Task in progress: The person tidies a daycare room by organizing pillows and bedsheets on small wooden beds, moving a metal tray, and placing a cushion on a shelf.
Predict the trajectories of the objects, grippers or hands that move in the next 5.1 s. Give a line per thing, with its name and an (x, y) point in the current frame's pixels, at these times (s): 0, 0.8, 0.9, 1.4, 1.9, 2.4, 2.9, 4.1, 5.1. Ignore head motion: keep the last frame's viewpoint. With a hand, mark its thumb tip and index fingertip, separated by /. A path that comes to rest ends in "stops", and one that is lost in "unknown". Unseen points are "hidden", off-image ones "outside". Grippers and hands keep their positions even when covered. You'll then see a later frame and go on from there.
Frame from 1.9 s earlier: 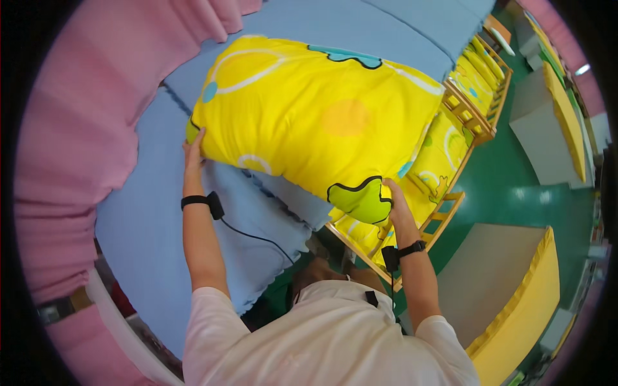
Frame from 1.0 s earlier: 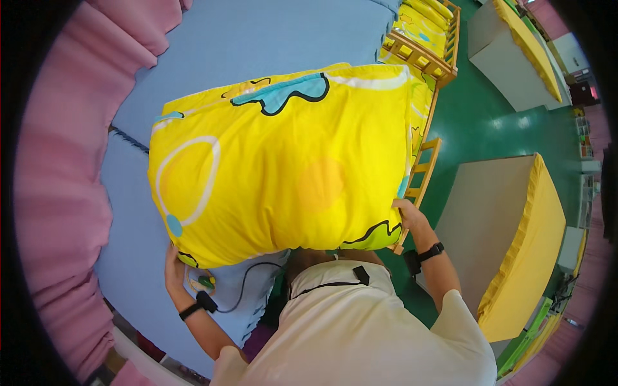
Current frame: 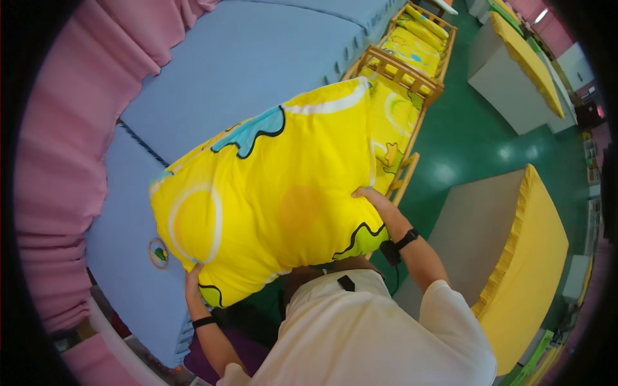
yellow patterned quilt: (272, 193) (345, 264) (356, 263) (389, 241) (403, 200) (396, 121) (386, 109) stops
left hand: (201, 261)/(198, 251) (290, 325)/(282, 312) (303, 326)/(294, 312) (358, 289)/(346, 276) (371, 236)/(360, 228) (378, 155)/(366, 154) (387, 147)/(378, 154) (436, 79)/(430, 79) (426, 15)/(422, 14)
right hand: (355, 192)/(346, 192) (426, 269)/(417, 262) (440, 267)/(430, 259) (466, 229)/(457, 221) (475, 180)/(468, 173) (459, 87)/(451, 84) (434, 73)/(428, 71) (487, 72)/(484, 73) (458, 7)/(457, 9)

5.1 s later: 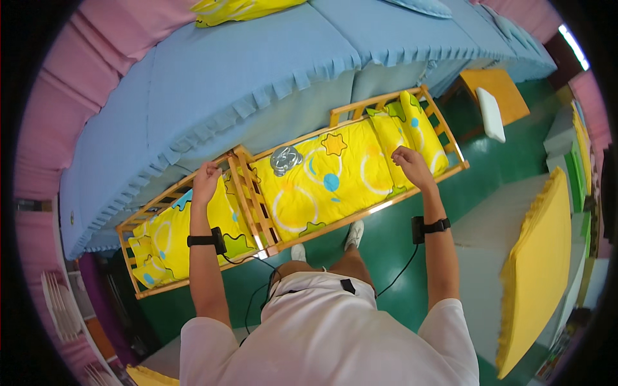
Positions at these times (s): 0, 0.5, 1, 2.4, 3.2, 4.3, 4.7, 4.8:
left hand: (219, 168)/(216, 165) (251, 133)/(246, 130) (318, 105)/(312, 102) (468, 83)/(465, 80) (464, 94)/(461, 96) (417, 24)/(411, 27) (364, 1)/outside outside
right hand: (397, 154)/(395, 156) (400, 90)/(398, 92) (461, 113)/(457, 113) (537, 112)/(535, 113) (488, 36)/(485, 37) (402, 21)/(390, 17) unknown

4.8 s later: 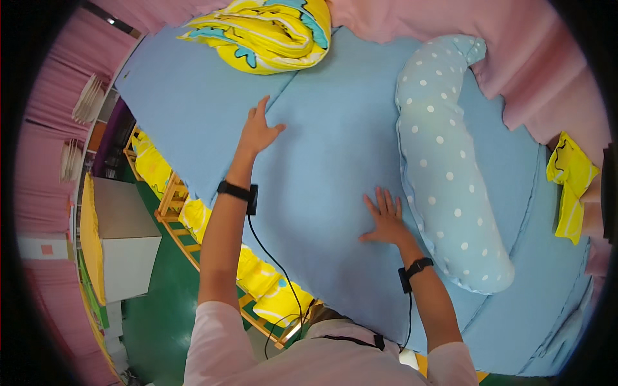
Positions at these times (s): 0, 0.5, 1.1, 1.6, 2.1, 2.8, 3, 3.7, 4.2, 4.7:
yellow patterned quilt: (268, 35) (270, 28) (276, 80) (284, 186) (277, 181) (350, 249) (352, 247) (334, 246) (337, 256) (304, 272)
left hand: (284, 126)/(269, 98) (308, 71)/(300, 54) (273, 170)/(272, 155) (253, 306)/(253, 294) (314, 251)/(307, 223) (367, 328)/(373, 326) (274, 243)/(254, 222) (202, 243)/(213, 240) (200, 271)/(208, 260) (298, 331)/(304, 322)
right hand: (364, 239)/(368, 194) (362, 238)/(368, 197) (362, 239)/(369, 195) (379, 193)/(388, 163) (361, 215)/(360, 208) (458, 319)/(453, 304) (457, 324)/(450, 310) (433, 346)/(440, 333) (442, 333)/(442, 327) (442, 330)/(443, 320)

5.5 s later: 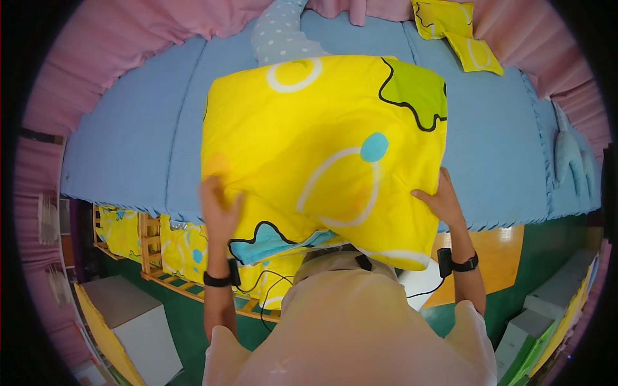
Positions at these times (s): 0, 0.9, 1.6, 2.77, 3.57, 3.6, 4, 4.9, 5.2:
yellow patterned quilt: (326, 154) (315, 164) (318, 163) (300, 238) (240, 262) (232, 258) (211, 251) stops
left hand: (241, 192)/(222, 180) (205, 192)/(195, 196) (223, 228)/(227, 224) (300, 349)/(299, 344) (223, 349)/(222, 346) (216, 347)/(216, 344) (224, 338)/(223, 343) outside outside
right hand: (418, 188)/(424, 162) (389, 150)/(407, 130) (399, 165)/(391, 170) (299, 213)/(284, 206) (205, 258)/(199, 251) (198, 256)/(192, 248) (213, 232)/(203, 219) (208, 334)/(203, 332) (239, 385)/(235, 384)

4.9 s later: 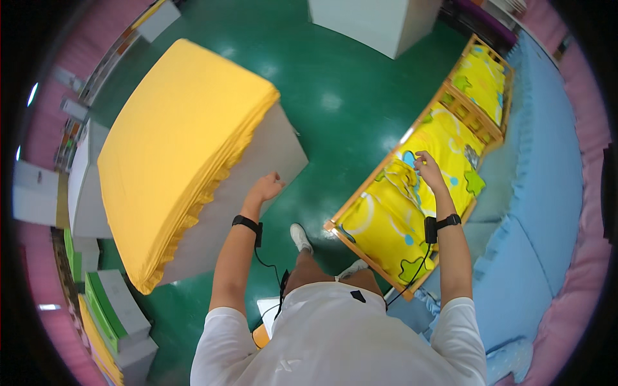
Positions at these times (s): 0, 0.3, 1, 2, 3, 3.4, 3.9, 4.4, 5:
bear-shaped metal tray: (471, 155) (471, 155) (471, 155) (471, 155) (471, 155) (470, 163) (475, 132) (460, 96) (332, 46)
left hand: (283, 181)/(277, 175) (247, 168)/(246, 166) (311, 103)/(311, 103) (422, 65)/(418, 68) (466, 135)/(463, 136) (466, 153)/(464, 151) (471, 122)/(470, 122) (463, 98)/(459, 97) (348, 59)/(350, 63)
right hand: (414, 160)/(416, 151) (323, 124)/(325, 117) (339, 99)/(340, 99) (444, 84)/(443, 87) (457, 155)/(461, 161) (447, 162)/(454, 167) (457, 143)/(468, 150) (444, 99)/(449, 105) (316, 49)/(311, 50)

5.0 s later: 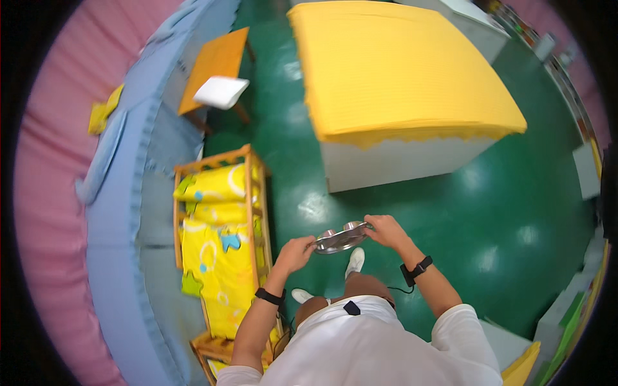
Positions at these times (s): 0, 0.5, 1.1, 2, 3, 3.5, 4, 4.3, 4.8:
bear-shaped metal tray: (342, 237) (443, 178) (509, 160) (551, 124) (534, 67) (521, 46) (504, 26) (497, 23) (498, 21)
left hand: (315, 244)/(312, 243) (418, 167)/(413, 171) (496, 143)/(495, 147) (541, 112)/(540, 113) (526, 60)/(526, 62) (516, 41)/(516, 43) (500, 25)/(500, 26) (495, 22)/(495, 23) (496, 26)/(494, 26)
right hand: (366, 227)/(369, 221) (458, 180)/(463, 174) (510, 179)/(509, 180) (552, 137)/(551, 140) (536, 74)/(536, 76) (523, 51)/(523, 51) (506, 29)/(505, 27) (499, 26)/(497, 23) (501, 26)/(498, 22)

